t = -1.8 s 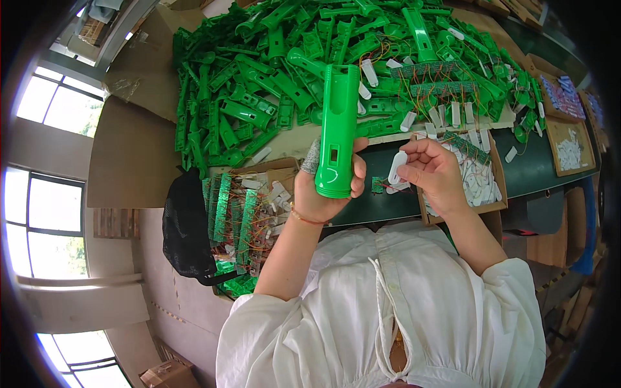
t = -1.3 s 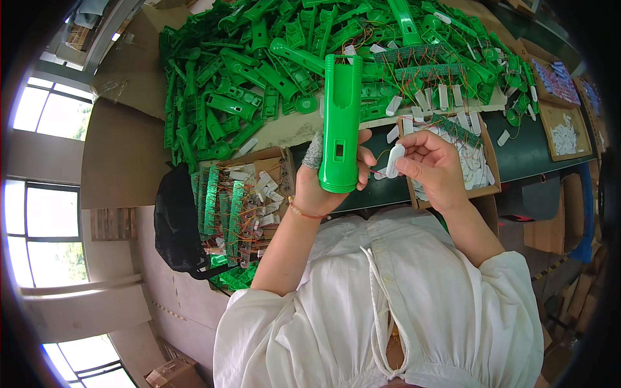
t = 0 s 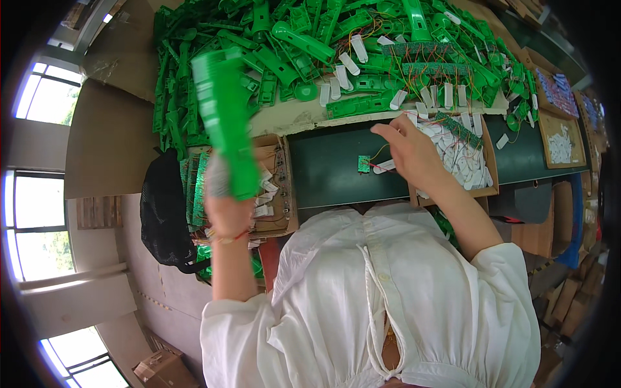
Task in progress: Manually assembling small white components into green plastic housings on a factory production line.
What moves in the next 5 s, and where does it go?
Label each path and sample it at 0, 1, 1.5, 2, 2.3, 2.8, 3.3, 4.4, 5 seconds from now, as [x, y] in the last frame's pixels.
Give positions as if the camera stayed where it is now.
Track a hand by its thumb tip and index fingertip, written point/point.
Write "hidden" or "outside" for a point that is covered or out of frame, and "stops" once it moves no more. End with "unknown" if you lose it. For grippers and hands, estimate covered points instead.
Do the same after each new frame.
green plastic housing: [361, 105] [353, 80] [359, 110] [382, 112] [388, 118] [351, 128] [361, 135] [336, 129] [339, 137]
white oval plastic slider: hidden hidden hidden hidden hidden [366, 154] [359, 161] [331, 156] [328, 161]
small wired circuit board: [364, 164] [364, 164] [364, 164] hidden hidden hidden hidden [346, 161] [342, 169]
left hand: [206, 155]/[231, 137] [180, 283]/[171, 286] [357, 211]/[329, 141] [392, 202]/[371, 139] [390, 202]/[365, 136] [361, 173]/[357, 140] [363, 176]/[351, 129] [320, 144]/[343, 137] [317, 149]/[341, 131]
right hand: [393, 143]/[382, 133] [369, 86]/[360, 90] [388, 113]/[370, 121] [406, 124]/[389, 129] [397, 141]/[381, 140] [373, 155]/[369, 130] [362, 160]/[370, 141] [357, 168]/[353, 150] [358, 177]/[353, 159]

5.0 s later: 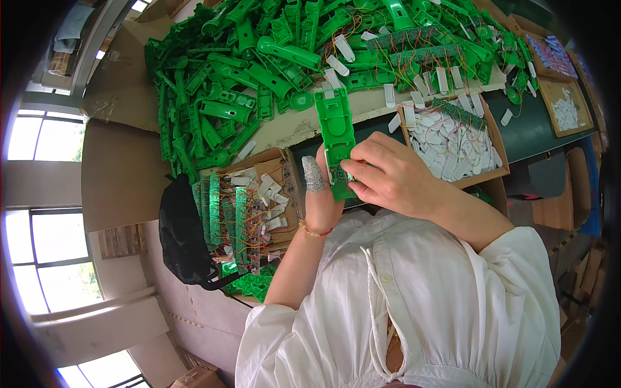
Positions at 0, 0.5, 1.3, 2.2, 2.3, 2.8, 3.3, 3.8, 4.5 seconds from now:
green plastic housing: [337, 142] [340, 146] [347, 151] [363, 146] [366, 147] [463, 174] hidden hidden hidden
white oval plastic slider: [329, 167] [332, 170] [332, 173] [351, 168] [352, 171] [458, 201] hidden hidden hidden
small wired circuit board: [343, 174] [344, 177] [356, 186] [364, 181] [364, 179] hidden hidden hidden hidden
green plastic housing: hidden hidden hidden hidden hidden hidden [257, 109] [274, 120] [277, 100]
left hand: [316, 157]/[339, 135] [319, 162]/[347, 143] [350, 186]/[344, 147] [353, 177]/[364, 149] [344, 168]/[367, 149] [319, 126]/[298, 103] [258, 119]/[247, 106] [265, 136]/[275, 113] [261, 95]/[269, 87]
right hand: [361, 179]/[351, 162] [362, 185]/[355, 167] [374, 189]/[371, 150] [379, 177]/[369, 151] [379, 176]/[370, 152] [468, 197]/[455, 178] [486, 183]/[482, 175] [437, 176]/[440, 158] [450, 139]/[443, 135]

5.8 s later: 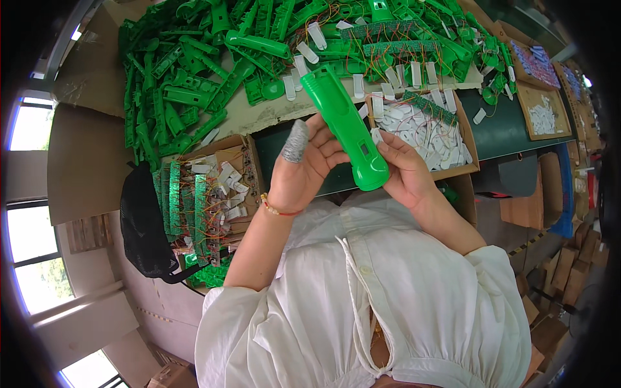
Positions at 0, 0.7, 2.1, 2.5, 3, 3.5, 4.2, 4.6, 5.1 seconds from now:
strip of wired circuit boards: [430, 108] [430, 108] [388, 123] [374, 133] [348, 137] [353, 143] [414, 123] [442, 115] [442, 115]
green plastic housing: [344, 127] [351, 135] [359, 90] [315, 91] [334, 102] [336, 109] [335, 91] [335, 87] [408, 104]
white oval plastic slider: [376, 137] [361, 163] [339, 129] [291, 86] [319, 127] [321, 128] [323, 123] [322, 121] [427, 118]
left hand: [304, 124]/[338, 106] [369, 188]/[360, 137] [371, 130]/[355, 95] [318, 95]/[331, 89] [306, 108]/[342, 99] [333, 133]/[341, 109] [334, 122]/[331, 106] [342, 133]/[326, 90] [277, 111]/[272, 86]
right hand: [384, 141]/[371, 129] [360, 167]/[366, 139] [401, 122]/[407, 111] [383, 147]/[386, 123] [375, 149]/[370, 130] [366, 151]/[365, 137] [378, 146]/[379, 140] [369, 135]/[367, 104] [421, 109]/[375, 98]

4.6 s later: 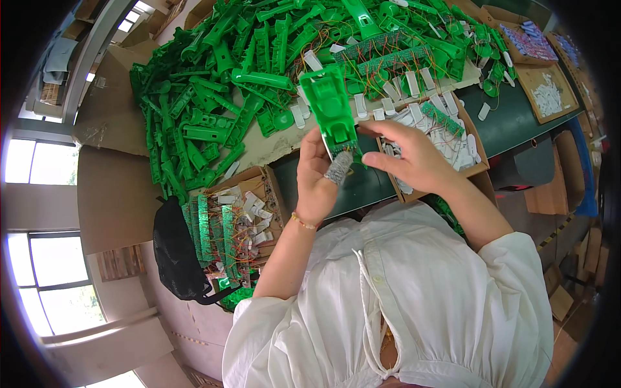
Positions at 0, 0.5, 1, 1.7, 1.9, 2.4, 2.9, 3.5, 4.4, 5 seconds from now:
green plastic housing: [333, 114] [404, 117] [446, 132] hidden hidden hidden hidden hidden hidden hidden
white oval plastic slider: [326, 147] [424, 127] [466, 149] hidden hidden hidden hidden hidden hidden hidden
green plastic housing: hidden hidden [245, 123] [281, 128] [286, 127] [282, 114] [349, 139] [366, 147] [367, 143] [370, 142]
white oval plastic slider: hidden hidden hidden hidden hidden [401, 126] [368, 162] [374, 173] hidden hidden
left hand: [346, 156]/[325, 118] [286, 143]/[278, 120] [243, 152]/[236, 133] [259, 145]/[260, 120] [260, 125]/[276, 107] [310, 147]/[283, 126] [376, 195]/[355, 142] [377, 209]/[373, 152] [356, 199]/[354, 145] [362, 210]/[360, 147]
right hand: [369, 154]/[365, 125] [417, 120]/[372, 118] [475, 123]/[416, 134] [425, 148]/[415, 141] [405, 138]/[402, 136] [402, 132]/[403, 129] [373, 161]/[371, 158] [378, 172]/[379, 170] [382, 156]/[367, 151] [382, 154]/[369, 149]

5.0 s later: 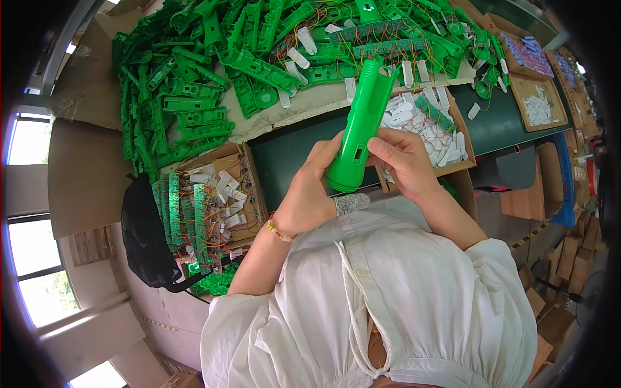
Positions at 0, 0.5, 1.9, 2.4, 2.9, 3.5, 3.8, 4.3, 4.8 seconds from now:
strip of wired circuit boards: [435, 113] [435, 113] [387, 139] [372, 140] [350, 141] [349, 144] [360, 142] hidden hidden
green plastic housing: [361, 126] [363, 131] [326, 87] [330, 101] [336, 105] [337, 116] [330, 116] [337, 109] [326, 104]
white oval plastic slider: hidden [355, 163] [316, 122] [315, 118] [320, 126] [321, 126] [316, 128] [324, 129] [313, 119]
small wired circuit board: hidden hidden hidden hidden hidden hidden hidden [344, 139] [334, 129]
left hand: [347, 197]/[351, 130] [348, 171]/[337, 120] [365, 129]/[343, 104] [307, 99]/[337, 98] [309, 112]/[334, 93] [327, 129]/[339, 106] [328, 139]/[337, 119] [342, 135]/[332, 107] [329, 126]/[331, 103]
right hand: [374, 139]/[360, 134] [354, 166]/[358, 158] [384, 146]/[390, 129] [381, 151]/[376, 128] [371, 151]/[369, 137] [359, 160]/[358, 143] [358, 150]/[360, 127] [366, 140]/[368, 136] [397, 113]/[402, 105]

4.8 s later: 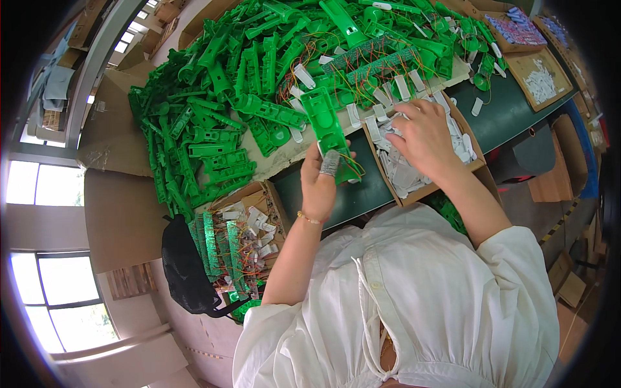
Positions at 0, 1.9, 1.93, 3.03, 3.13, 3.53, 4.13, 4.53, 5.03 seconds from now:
green plastic housing: hidden [225, 153] [222, 149] [340, 145] [342, 146] [350, 152] [363, 155] [346, 164] [339, 171]
white oval plastic slider: hidden hidden hidden [373, 170] [366, 175] [370, 177] [373, 179] [362, 183] [343, 193]
left hand: [336, 155]/[334, 133] [217, 177]/[211, 159] [220, 175]/[213, 157] [367, 196]/[335, 143] [366, 199]/[343, 145] [375, 205]/[345, 147] [370, 194]/[343, 148] [377, 196]/[358, 158] [360, 207]/[348, 172]
right hand: [395, 130]/[399, 120] [431, 162]/[427, 156] [426, 161]/[421, 155] [380, 167]/[375, 152] [372, 173]/[370, 163] [376, 175]/[376, 168] [377, 179]/[377, 173] [370, 181]/[373, 178] [358, 195]/[360, 190]

